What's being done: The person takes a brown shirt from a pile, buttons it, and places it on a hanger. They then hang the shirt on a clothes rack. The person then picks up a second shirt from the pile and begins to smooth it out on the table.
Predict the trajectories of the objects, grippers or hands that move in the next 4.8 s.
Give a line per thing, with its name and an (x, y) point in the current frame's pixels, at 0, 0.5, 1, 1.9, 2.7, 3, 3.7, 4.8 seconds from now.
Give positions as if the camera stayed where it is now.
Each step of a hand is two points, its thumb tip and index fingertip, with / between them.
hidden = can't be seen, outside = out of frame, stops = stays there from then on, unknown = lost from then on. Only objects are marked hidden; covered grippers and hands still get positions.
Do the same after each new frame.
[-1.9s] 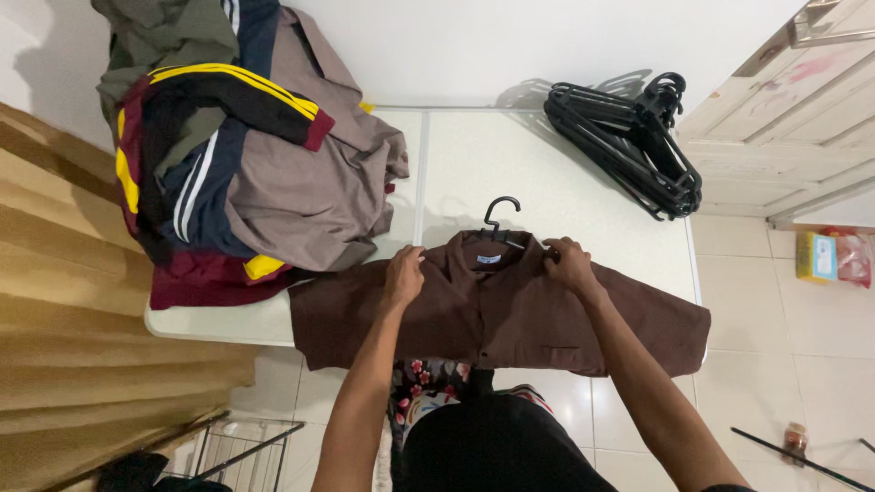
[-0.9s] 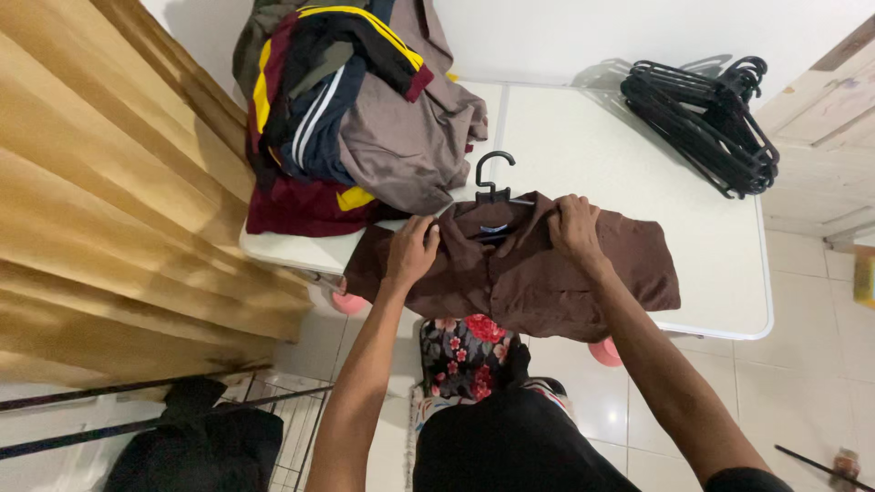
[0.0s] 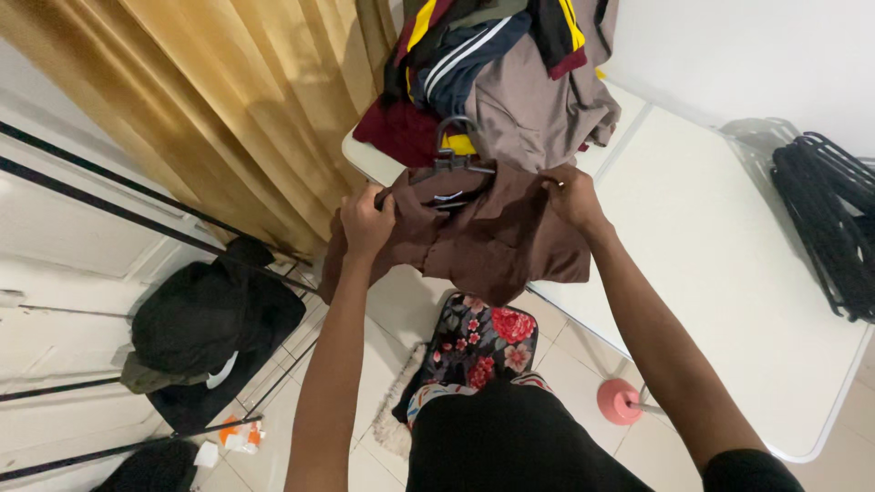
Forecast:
brown button-up shirt: (468, 236) (496, 227) (544, 234) (618, 244) (597, 243) (581, 239) (543, 241) (419, 253)
black plastic hanger: (453, 163) (482, 141) (554, 124) (696, 117) (637, 126) (615, 130) (545, 144) (367, 177)
left hand: (392, 197)/(384, 195) (416, 173)/(409, 169) (482, 140)/(477, 138) (568, 133)/(565, 124) (596, 141)/(594, 124) (575, 141)/(578, 124) (501, 139)/(494, 130) (313, 198)/(306, 213)
right hand: (547, 183)/(543, 171) (593, 174)/(588, 164) (686, 182)/(672, 179) (755, 168)/(762, 163) (699, 168)/(708, 158) (668, 167)/(672, 149) (602, 172)/(604, 159) (507, 195)/(509, 187)

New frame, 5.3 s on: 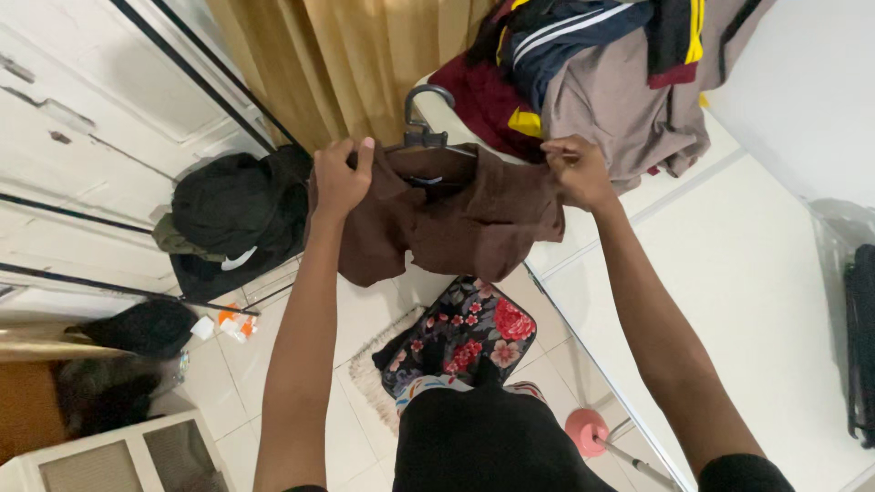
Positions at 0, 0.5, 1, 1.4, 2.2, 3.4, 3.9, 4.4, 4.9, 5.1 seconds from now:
brown button-up shirt: (444, 216) (437, 237) (411, 242) (407, 240) (385, 247) (373, 238) (381, 244) (387, 244) (397, 261) (394, 268)
black plastic hanger: (425, 139) (415, 170) (413, 165) (410, 168) (394, 175) (331, 166) (371, 176) (376, 184) (375, 203) (365, 208)
left hand: (371, 143)/(359, 158) (362, 187)/(359, 179) (378, 186)/(358, 179) (367, 196)/(349, 186) (318, 220)/(307, 206) (299, 197)/(273, 195) (340, 201)/(317, 196) (346, 210)/(324, 213) (336, 242)/(326, 231) (338, 258)/(324, 239)
right hand: (548, 155)/(544, 148) (480, 186)/(483, 180) (465, 187)/(465, 169) (453, 179)/(455, 168) (433, 190)/(434, 179) (460, 176)/(448, 163) (434, 190)/(431, 180) (422, 191)/(417, 177) (418, 209)/(412, 198) (408, 209)/(402, 197)

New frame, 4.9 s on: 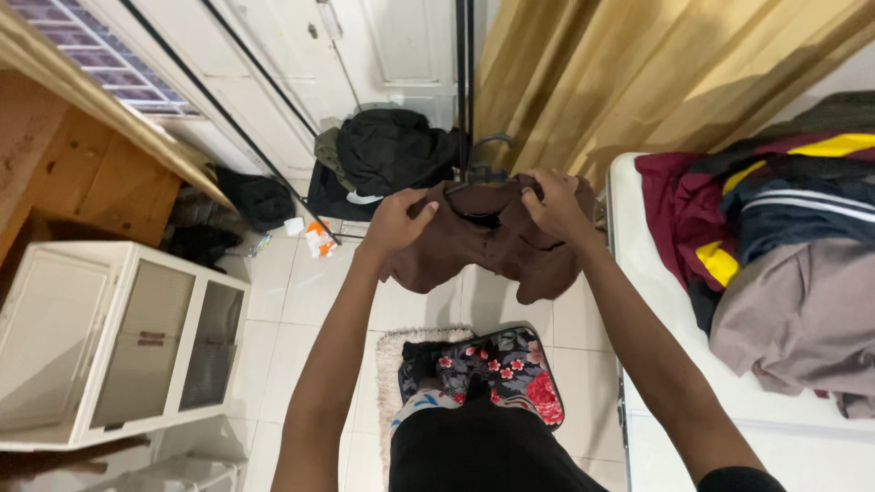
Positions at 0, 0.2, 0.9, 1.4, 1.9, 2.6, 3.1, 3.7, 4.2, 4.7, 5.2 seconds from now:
brown button-up shirt: (485, 239) (477, 248) (391, 264) (291, 252) (261, 256) (147, 229) (65, 173) (13, 59) outside outside outside
black plastic hanger: (483, 174) (470, 177) (380, 195) (328, 191) (327, 182) (219, 117) outside outside outside hidden hidden
left hand: (432, 204)/(426, 189) (429, 220)/(423, 196) (391, 250)/(387, 245) (353, 244)/(344, 230) (368, 265)/(347, 221) (301, 220)/(291, 195) (236, 149)/(220, 124) (207, 49)/(188, 4) outside outside unknown
right hand: (526, 191)/(524, 177) (515, 189)/(514, 174) (451, 207)/(468, 182) (352, 218)/(371, 190) (364, 200)/(362, 193) (289, 157)/(286, 127) (189, 91)/(203, 29) outside outside outside unknown

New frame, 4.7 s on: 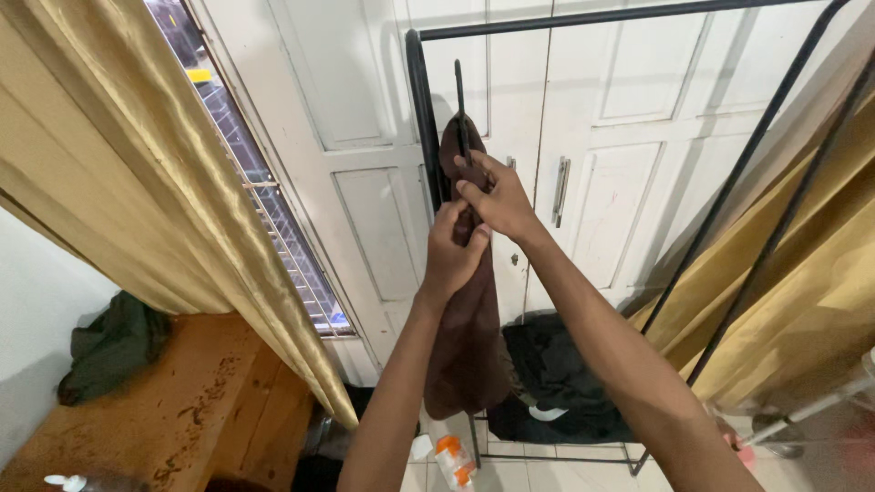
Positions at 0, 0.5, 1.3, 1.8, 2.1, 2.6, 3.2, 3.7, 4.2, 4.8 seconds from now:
brown button-up shirt: (465, 294) (484, 258) (471, 238) (468, 233) (468, 219) (482, 274) (474, 339) (510, 363) stops
black plastic hanger: (462, 130) (462, 77) (458, 71) (447, 90) (447, 90) hidden hidden hidden hidden hidden
left hand: (485, 228)/(474, 204) (473, 168)/(466, 144) (480, 171)/(469, 147) (484, 204)/(467, 178) (503, 260)/(480, 246) (543, 348)/(530, 344) (572, 401)/(568, 405) (660, 467)/(658, 471) outside outside
right hand: (463, 185)/(467, 153) (455, 125)/(455, 102) (461, 124)/(473, 91) (467, 159)/(491, 117) (477, 221)/(499, 194) (523, 318)/(548, 280) (551, 369)/(547, 362) (670, 444)/(663, 440) outside outside

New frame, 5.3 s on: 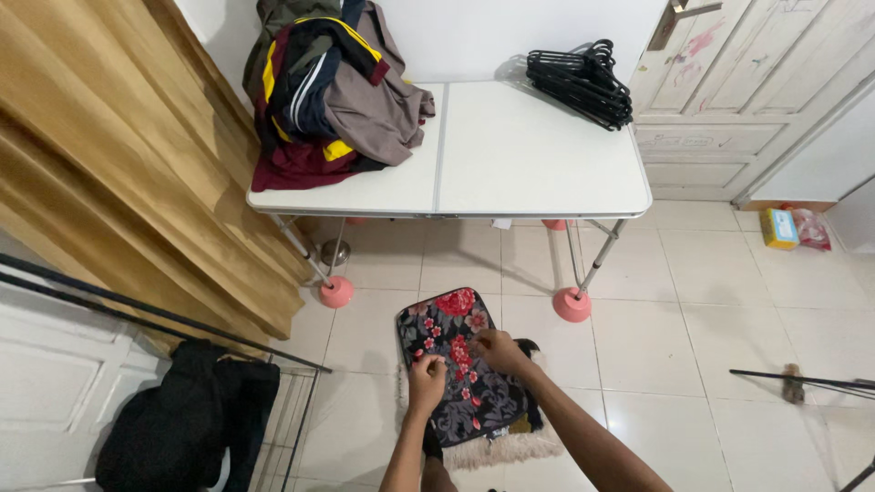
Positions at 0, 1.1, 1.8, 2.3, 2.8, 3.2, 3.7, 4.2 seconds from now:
taupe shirt: (376, 112) (376, 112) (376, 112) (376, 112) (376, 112) (372, 95) (366, 85) (362, 66)
left hand: (442, 360)/(443, 358) (402, 218)/(404, 220) (408, 149)/(408, 146) (353, 116)/(345, 103) (356, 113)/(348, 99) (360, 107)/(352, 95) (361, 106)/(355, 94) (315, 46)/(302, 29)
right hand: (474, 344)/(473, 343) (437, 203)/(440, 204) (441, 131)/(442, 132) (385, 107)/(384, 107) (372, 106)/(369, 97) (366, 102)/(365, 95) (362, 97)/(361, 86) (337, 41)/(340, 28)

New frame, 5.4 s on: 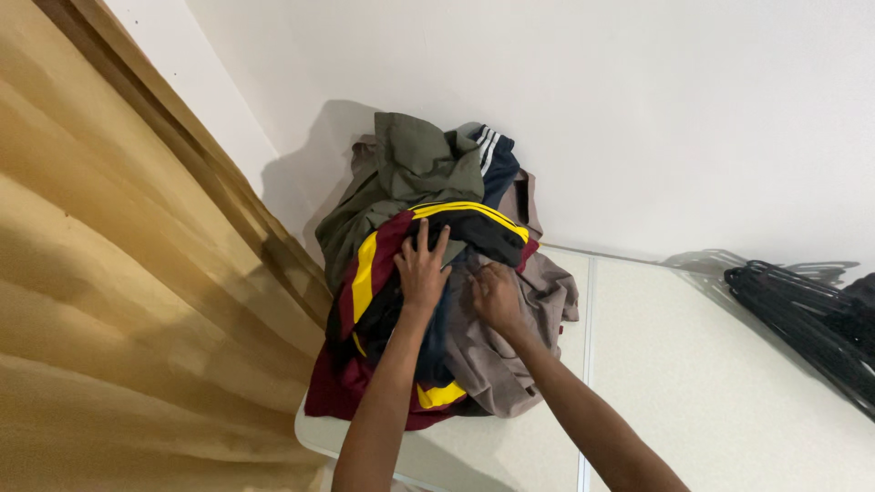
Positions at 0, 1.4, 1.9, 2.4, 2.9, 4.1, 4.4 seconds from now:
taupe shirt: (513, 321) (531, 310) (530, 320) (534, 337) (538, 338) (581, 335) (588, 348)
left hand: (446, 268)/(447, 226) (469, 256)/(458, 225) (460, 260)/(467, 230) (505, 274)/(494, 232) (505, 279)/(505, 245) (548, 355)/(549, 319) (563, 393)/(561, 374)
right hand: (473, 279)/(478, 280) (471, 259)/(483, 241) (573, 247)/(569, 241) (562, 285)/(567, 274) (547, 312)/(544, 305) (574, 355)/(578, 324) (618, 408)/(622, 370)

